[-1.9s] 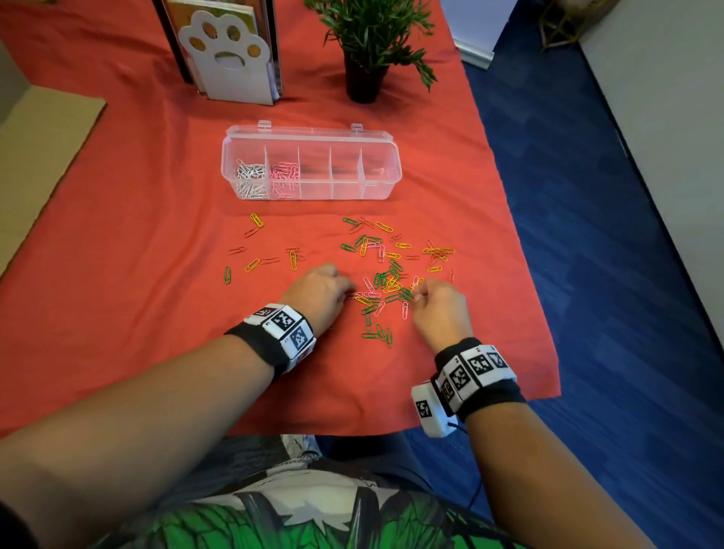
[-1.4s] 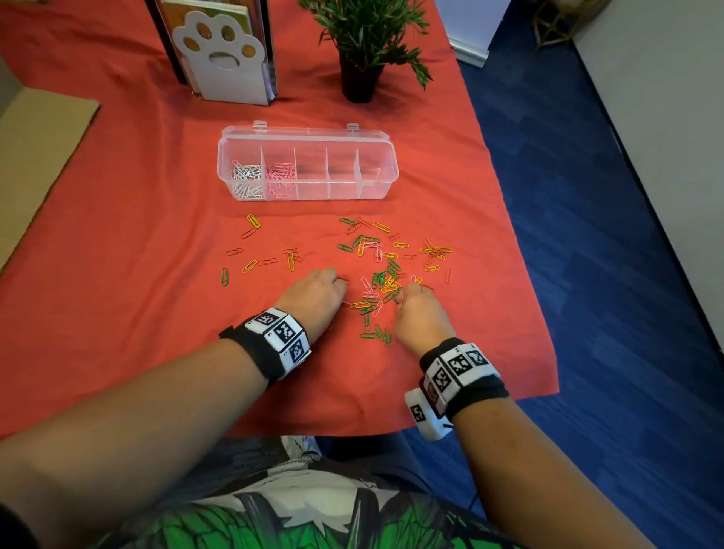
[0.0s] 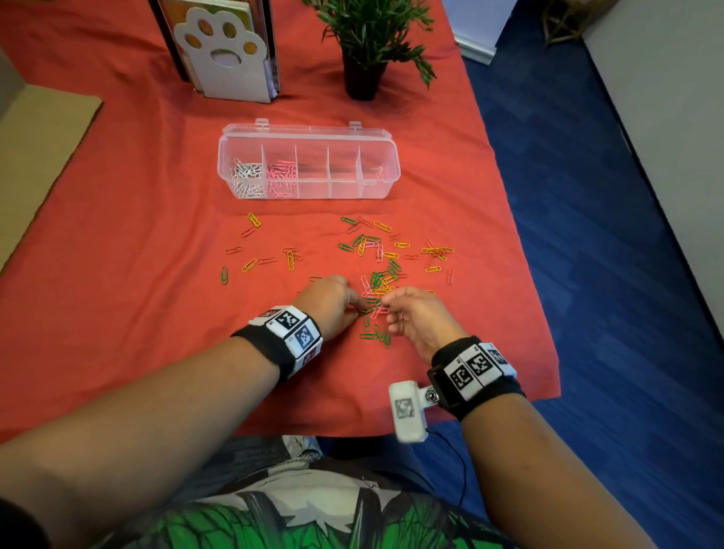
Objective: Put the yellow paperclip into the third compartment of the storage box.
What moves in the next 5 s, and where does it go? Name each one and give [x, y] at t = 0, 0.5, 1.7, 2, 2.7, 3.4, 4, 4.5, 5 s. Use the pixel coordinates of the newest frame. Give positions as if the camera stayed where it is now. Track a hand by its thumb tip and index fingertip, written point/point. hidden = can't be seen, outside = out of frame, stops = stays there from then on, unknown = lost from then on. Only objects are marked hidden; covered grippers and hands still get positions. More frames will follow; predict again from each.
bunch of pink paperclips: [365, 283] [365, 283] [340, 274] hidden hidden hidden hidden hidden [287, 267]
bunch of pink paperclips: [381, 303] [380, 310] [401, 286] [412, 257] hidden hidden hidden hidden hidden
left hand: [358, 315]/[368, 307] [355, 286]/[370, 275] [339, 270]/[347, 273] [364, 269]/[363, 280] [373, 294]/[364, 289] [368, 287]/[364, 285] [369, 295]/[361, 291] [357, 278]/[352, 284] [296, 257]/[310, 247]
right hand: [391, 307]/[385, 301] [392, 306]/[391, 308] [398, 291]/[396, 278] [408, 249]/[402, 253] [383, 253]/[388, 241] [394, 251]/[392, 243] [386, 256]/[387, 241] [383, 258]/[384, 257] [375, 245]/[373, 238]

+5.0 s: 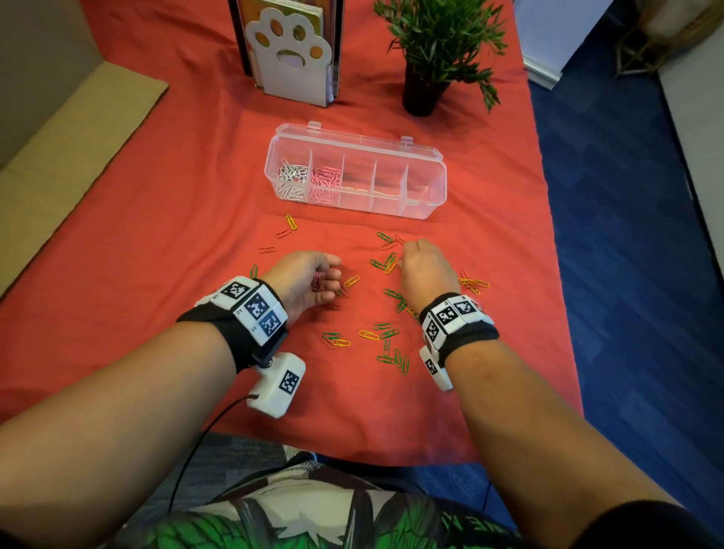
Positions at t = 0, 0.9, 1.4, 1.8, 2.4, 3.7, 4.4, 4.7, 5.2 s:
left hand: [328, 270]/[343, 262] [336, 166]/[343, 156] [293, 215]/[308, 198] [250, 261]/[263, 248] [227, 270]/[235, 263] [268, 269]/[277, 264] [278, 280]/[282, 273] [286, 274]/[300, 262] [288, 221]/[298, 219]
right hand: [408, 268]/[407, 260] [407, 280]/[410, 270] [406, 277]/[405, 262] [378, 245]/[367, 246] [337, 170]/[316, 140] [366, 273]/[362, 263] [373, 290]/[365, 280] [389, 292]/[371, 286] [377, 336]/[373, 325]

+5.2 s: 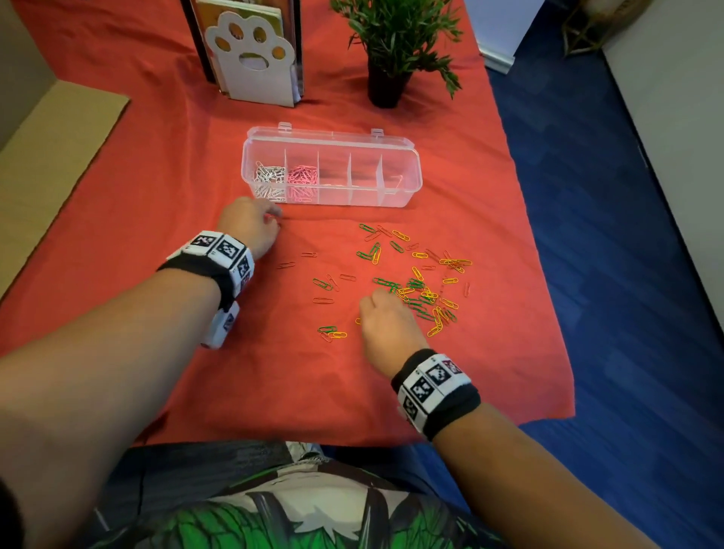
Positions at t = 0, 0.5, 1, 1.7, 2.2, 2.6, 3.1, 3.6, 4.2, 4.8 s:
bunch of yellow paperclips: [377, 280] [381, 284] [386, 289] hidden hidden hidden hidden hidden [452, 270] hidden
left hand: [270, 221]/[280, 219] [271, 223]/[268, 226] [312, 251]/[310, 263] [376, 266]/[373, 261] [369, 275]/[357, 268] [365, 260]/[371, 267] [400, 236]/[404, 226] [387, 237]/[383, 237] [388, 250]/[394, 259] [409, 295]/[416, 285]
right hand: [372, 323]/[366, 313] [351, 331]/[343, 323] [391, 299]/[386, 290] [423, 262]/[428, 264] [429, 267]/[426, 255] [427, 264]/[429, 265] [426, 264]/[423, 255] [415, 253]/[413, 249] [442, 253]/[435, 249] [454, 288]/[445, 282]

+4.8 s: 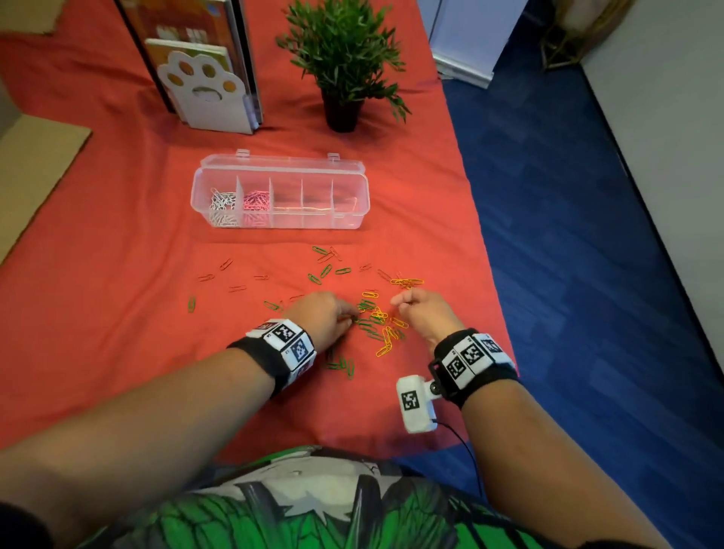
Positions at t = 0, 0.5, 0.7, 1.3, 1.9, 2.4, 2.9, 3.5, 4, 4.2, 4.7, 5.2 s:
bunch of yellow paperclips: hidden hidden hidden [333, 298] hidden hidden hidden hidden hidden hidden [320, 289] [272, 201]
bunch of yellow paperclips: hidden hidden hidden hidden hidden [412, 286] [414, 298] [416, 313] [410, 304] [407, 300] [401, 289] [353, 237]
left hand: [353, 317]/[362, 307] [339, 319]/[340, 309] [342, 315]/[338, 305] [335, 295]/[344, 295] [352, 331]/[342, 332] [372, 319]/[380, 307] [349, 305]/[350, 304] [372, 318]/[368, 316] [367, 326]/[360, 318] [361, 323]/[357, 323] [314, 276]/[335, 272] [264, 181]/[269, 182]
right hand: [402, 309]/[390, 304] [376, 296]/[370, 287] [379, 289]/[378, 285] [391, 298]/[390, 297] [385, 310]/[389, 303] [422, 291]/[413, 285] [405, 327]/[409, 318] [422, 318]/[416, 312] [410, 318]/[407, 320] [397, 337]/[393, 328] [397, 267]/[388, 272] [358, 258]/[340, 233]

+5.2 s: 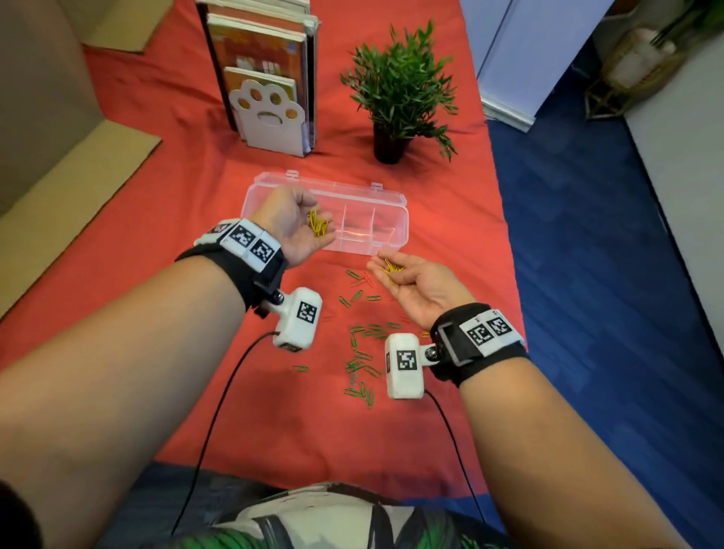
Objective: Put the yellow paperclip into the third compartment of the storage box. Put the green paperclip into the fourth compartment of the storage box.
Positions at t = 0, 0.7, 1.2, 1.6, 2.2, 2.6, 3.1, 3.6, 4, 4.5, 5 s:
bunch of yellow paperclips: [391, 267] [327, 221] hidden hidden hidden hidden hidden hidden hidden hidden hidden
small bunch of yellow paperclips: [407, 377] [407, 377] [407, 377] [405, 365] [402, 347] [397, 331] [400, 330] [402, 328] [399, 327] [395, 325] [391, 322]
small bunch of yellow paperclips: hidden hidden [434, 318] [434, 318] [434, 318] [434, 318] [434, 318] [423, 321] [424, 328] [421, 329] [426, 315]
left hand: [316, 206]/[321, 208] [266, 254]/[269, 242] [347, 329]/[354, 323] [416, 381]/[418, 364] [397, 351]/[404, 342] [403, 314]/[411, 322] [427, 341]/[425, 336] [402, 321]/[407, 327] [408, 304]/[408, 310] [401, 343]/[393, 334] [390, 327]/[392, 324]
right hand: [395, 289]/[379, 262] [335, 219]/[327, 191] [418, 276]/[403, 269] [433, 365]/[431, 356] [438, 340]/[442, 333] [454, 319]/[452, 315] [475, 315]/[468, 306] [438, 331]/[430, 321] [432, 321]/[425, 318] [434, 330]/[432, 328] [428, 320]/[428, 320]

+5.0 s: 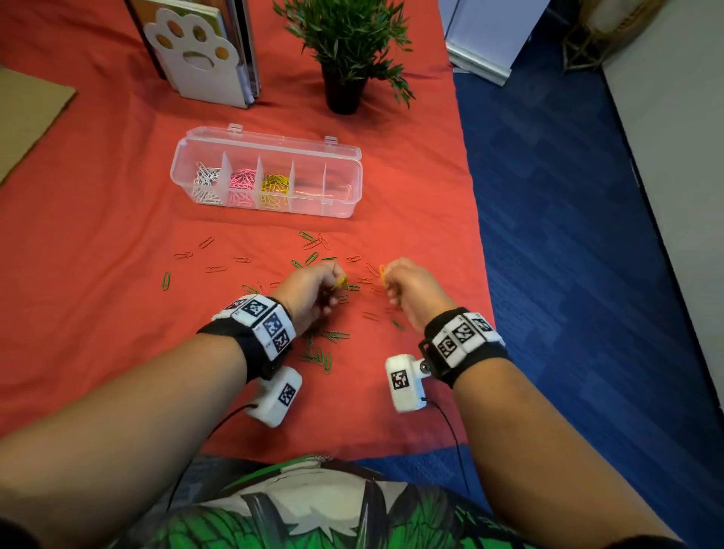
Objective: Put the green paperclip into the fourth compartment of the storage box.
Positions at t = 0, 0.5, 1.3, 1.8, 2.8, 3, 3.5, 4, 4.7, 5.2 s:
small bunch of yellow paperclips: [340, 282] [300, 272] [233, 255] [217, 245] hidden hidden hidden hidden hidden hidden
small bunch of yellow paperclips: [382, 273] [344, 268] [274, 259] hidden hidden hidden hidden hidden hidden hidden
green paperclip: [250, 338] [250, 338] [250, 338] [250, 338] [250, 338] [250, 338] [255, 332] [250, 300] hidden hidden
bunch of green paperclips: [319, 360] [319, 360] [319, 360] [319, 360] [319, 360] [319, 360] [323, 347] [328, 333] [352, 320] [370, 311]
left hand: [340, 287]/[341, 283] [332, 284]/[331, 271] [266, 256]/[267, 251] [225, 231]/[226, 232] [187, 278]/[194, 271] [213, 309]/[220, 301] [250, 335]/[258, 328] [248, 312]/[243, 306] [268, 310]/[268, 314] [300, 319]/[296, 317]
right hand: [384, 278]/[384, 278] [439, 283]/[425, 271] [281, 265]/[280, 271] [274, 236]/[264, 228] [278, 179]/[269, 154] [303, 234]/[294, 235] [299, 355]/[322, 338] [324, 325]/[316, 320] [340, 331]/[334, 321] [359, 292]/[350, 296]

